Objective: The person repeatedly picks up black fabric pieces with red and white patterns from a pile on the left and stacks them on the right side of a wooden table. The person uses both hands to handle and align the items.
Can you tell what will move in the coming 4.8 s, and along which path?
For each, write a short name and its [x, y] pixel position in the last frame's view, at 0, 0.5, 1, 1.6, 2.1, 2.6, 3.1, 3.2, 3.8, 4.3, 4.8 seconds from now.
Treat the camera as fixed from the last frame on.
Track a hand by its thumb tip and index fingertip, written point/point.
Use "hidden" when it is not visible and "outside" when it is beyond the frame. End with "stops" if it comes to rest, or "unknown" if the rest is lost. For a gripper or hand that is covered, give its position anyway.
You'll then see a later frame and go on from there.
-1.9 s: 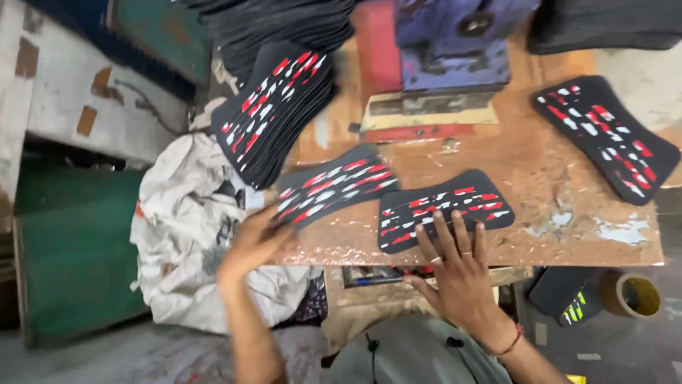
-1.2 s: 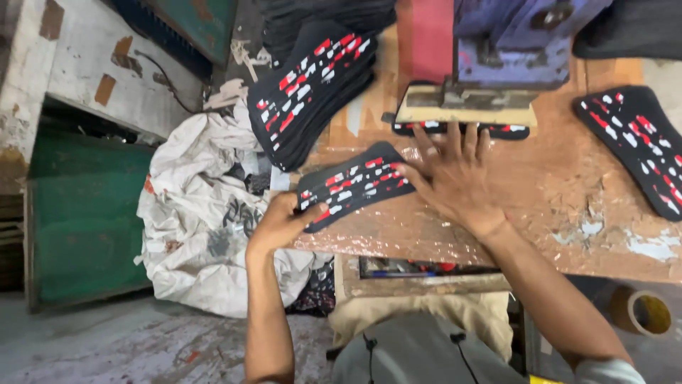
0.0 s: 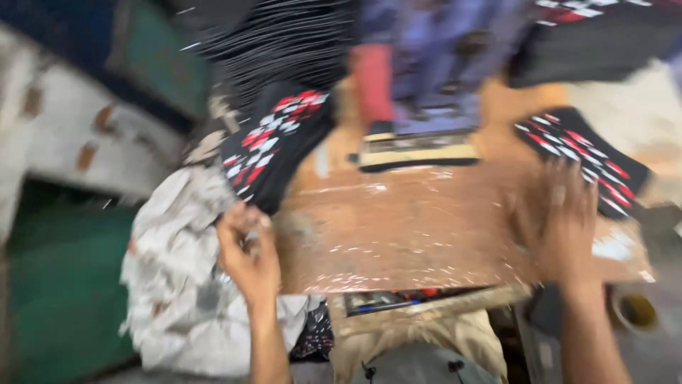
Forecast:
black insole with red and white pattern: [418, 156] [418, 156] [418, 156] [310, 237] [329, 236] [331, 236] [252, 139] stops
black insole with red and white pattern: [581, 160] [465, 219] [454, 212] [435, 201] [407, 153] [408, 154] [408, 154] [408, 154] [408, 154] [408, 154] [349, 207]
black insole with red and white pattern: hidden [577, 154] [577, 154] [577, 154] [577, 154] [577, 154] [577, 154] [577, 154] [467, 218] [451, 213] [444, 224]
left hand: [261, 212]/[234, 197] [335, 230]/[325, 212] [360, 181]/[344, 153] [282, 266]/[283, 248] [301, 255]/[302, 253] [295, 257]/[297, 253] [231, 166]/[201, 146] [226, 178]/[191, 161] [332, 224]/[322, 207] [357, 179]/[334, 151] [319, 239]/[313, 206]
right hand: [504, 203]/[537, 169] [415, 263]/[426, 235] [413, 250]/[422, 220] [392, 275]/[398, 220] [358, 210]/[368, 168] [396, 266]/[400, 230] [411, 272]/[414, 235] [435, 268]/[441, 229] [418, 261]/[434, 225] [412, 247]/[419, 219] [408, 290]/[414, 244]

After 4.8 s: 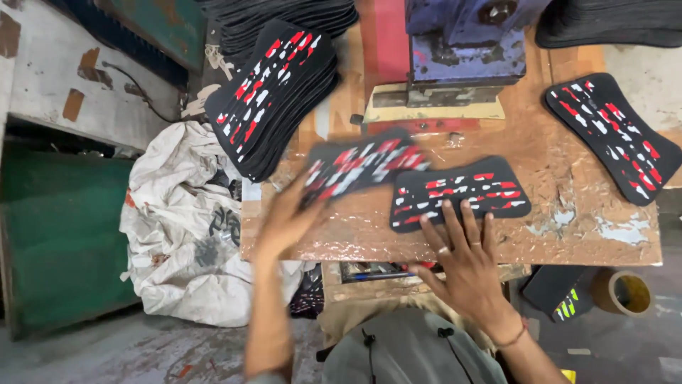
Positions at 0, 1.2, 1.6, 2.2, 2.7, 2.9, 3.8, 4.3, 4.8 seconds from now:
black insole with red and white pattern: [362, 166] [333, 203] [262, 92] stops
black insole with red and white pattern: [459, 195] [426, 118] [426, 118] [426, 118] [426, 118] [426, 118] [330, 201] stops
black insole with red and white pattern: [613, 134] [613, 134] [613, 134] [496, 202] [461, 191] [460, 193] [423, 122] stops
left hand: [326, 198]/[322, 163] [294, 219]/[296, 210] [218, 97]/[183, 67] [336, 186]/[327, 167] [353, 155]/[331, 127] [374, 136]/[355, 108] [297, 219]/[297, 217] [298, 218]/[299, 213] [290, 215]/[290, 207]
right hand: [413, 258]/[426, 213] [407, 234]/[413, 197] [411, 237]/[418, 200] [434, 242]/[447, 203] [420, 220]/[425, 192] [419, 221]/[424, 195] [376, 184]/[387, 136] [390, 208]/[399, 164] [408, 230]/[412, 192]

